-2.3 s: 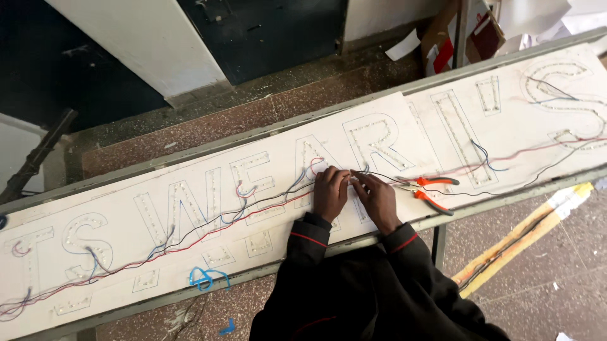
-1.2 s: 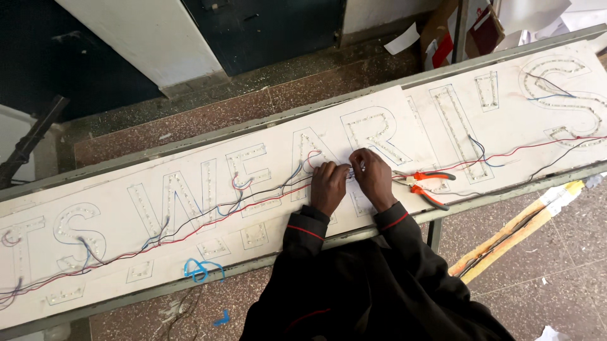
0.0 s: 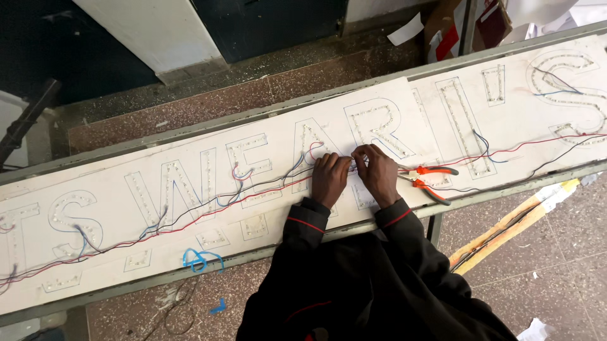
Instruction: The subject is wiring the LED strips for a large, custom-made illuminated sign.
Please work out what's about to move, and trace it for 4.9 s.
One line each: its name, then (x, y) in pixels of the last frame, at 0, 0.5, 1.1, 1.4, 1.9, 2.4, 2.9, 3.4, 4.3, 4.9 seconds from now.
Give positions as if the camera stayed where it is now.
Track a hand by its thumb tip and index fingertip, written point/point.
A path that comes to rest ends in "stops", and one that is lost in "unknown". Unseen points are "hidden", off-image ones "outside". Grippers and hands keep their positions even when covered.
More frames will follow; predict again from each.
right hand: (354, 154)/(357, 155) (358, 163)/(359, 163) (352, 167)/(354, 167) (354, 161)/(356, 163) (354, 151)/(354, 151) (356, 168)/(357, 160) (354, 157)/(354, 159) (351, 154)/(350, 154) (346, 161)/(346, 161) (349, 159)/(351, 163)

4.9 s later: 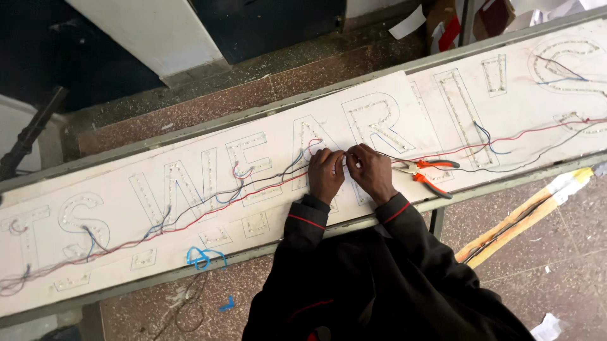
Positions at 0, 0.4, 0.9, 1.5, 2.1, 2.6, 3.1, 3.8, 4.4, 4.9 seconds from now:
left hand: (343, 154)/(344, 153) (342, 156)/(346, 156) (342, 156)/(343, 156) (341, 156)/(345, 152) (341, 156)/(343, 154) (344, 161)/(346, 155) (341, 169)/(340, 153) (341, 169)/(346, 164) (350, 176)/(347, 163) (349, 178)/(345, 164)
right hand: (347, 154)/(350, 158) (345, 149)/(349, 144) (350, 155)/(348, 153) (353, 156)/(352, 158) (346, 152)/(347, 152) (366, 143)/(365, 144) (371, 170)/(370, 155) (371, 167)/(374, 163) (371, 169)/(370, 162) (379, 198)/(382, 188)

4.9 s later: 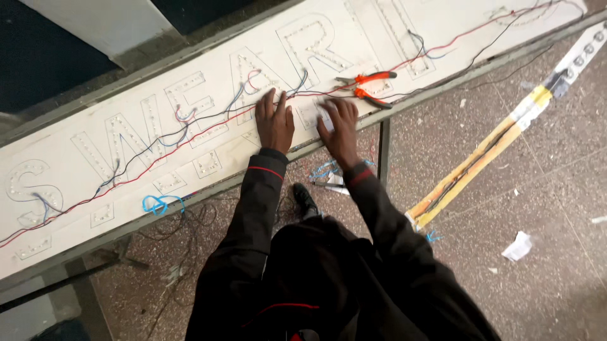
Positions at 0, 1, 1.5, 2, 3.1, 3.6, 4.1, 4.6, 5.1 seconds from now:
grey metal support bar: (383, 156) (383, 156) (385, 159) (385, 163) (390, 156) (381, 151) (379, 159) (344, 157) (335, 161)
left hand: (290, 105)/(285, 92) (312, 126)/(324, 125) (327, 120)/(343, 121) (317, 137)/(322, 136) (320, 137)/(322, 143) (323, 137)/(324, 143) (317, 138)/(317, 143) (313, 142)/(312, 147) (316, 138)/(313, 144)
right hand: (319, 117)/(318, 104) (365, 184)/(374, 210) (373, 184)/(376, 204) (373, 196)/(374, 200) (398, 185)/(379, 205) (396, 143)/(373, 160) (391, 175)/(369, 191) (352, 156)/(335, 174) (344, 158)/(329, 170)

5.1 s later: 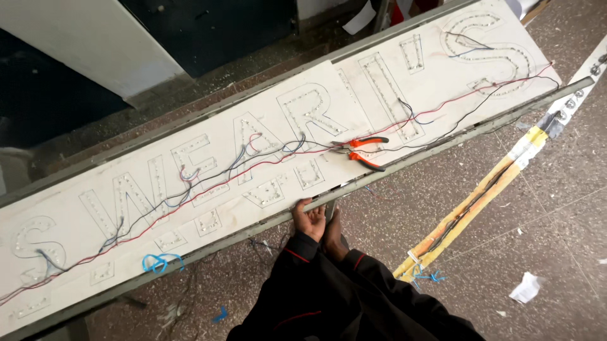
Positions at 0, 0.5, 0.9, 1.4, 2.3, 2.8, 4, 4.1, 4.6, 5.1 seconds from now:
orange-handled pliers: (358, 150) (358, 150) (358, 150) (362, 139) (361, 134) (361, 134) (365, 132) (367, 129) (361, 133) (368, 142)
long black wire: (290, 143) (290, 143) (290, 143) (290, 143) (319, 132) (321, 125) (292, 127) stops
long red wire: (293, 153) (293, 153) (293, 153) (293, 153) (318, 135) (342, 120) (300, 134) stops
left hand: (311, 195)/(308, 200) (311, 199)/(310, 201) (319, 203)/(315, 205) (370, 144)/(368, 123) (355, 122)/(355, 120) (331, 128)/(334, 123) (361, 125)/(351, 113) (363, 125)/(348, 110) (348, 133)/(321, 126) (342, 146)/(316, 136)
right hand: (339, 209)/(324, 220) (345, 198)/(344, 202) (384, 167)/(378, 159) (376, 149)/(372, 140) (363, 126)/(361, 119) (360, 115)/(359, 115) (366, 146)/(363, 136) (364, 145)/(363, 137) (362, 146)/(363, 137) (355, 156)/(355, 155)

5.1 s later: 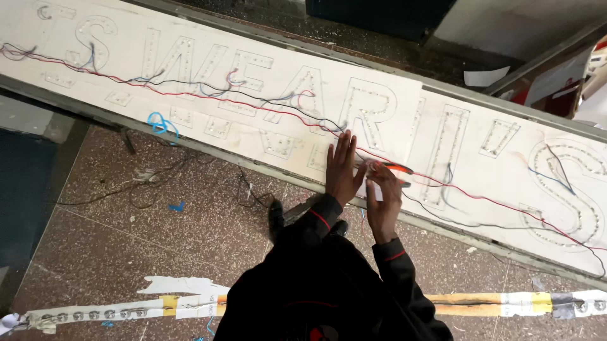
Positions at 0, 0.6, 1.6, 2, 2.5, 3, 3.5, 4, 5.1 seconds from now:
blue utility knife: hidden hidden outside outside outside (85, 39) (147, 47) stops
left hand: (369, 165)/(355, 138) (298, 183)/(294, 155) (140, 123)/(121, 93) (131, 102)/(120, 71) (111, 36)/(99, 19) (60, 54)/(69, 51) (71, 72)/(86, 75) (56, 58)/(75, 55) outside/(9, 21)
right hand: (370, 180)/(370, 180) (277, 172)/(279, 167) (131, 138)/(144, 111) (111, 103)/(130, 81) (108, 65)/(128, 52) (131, 66)/(133, 52) (67, 70)/(67, 60) (62, 65)/(63, 58) (21, 38)/(32, 27)

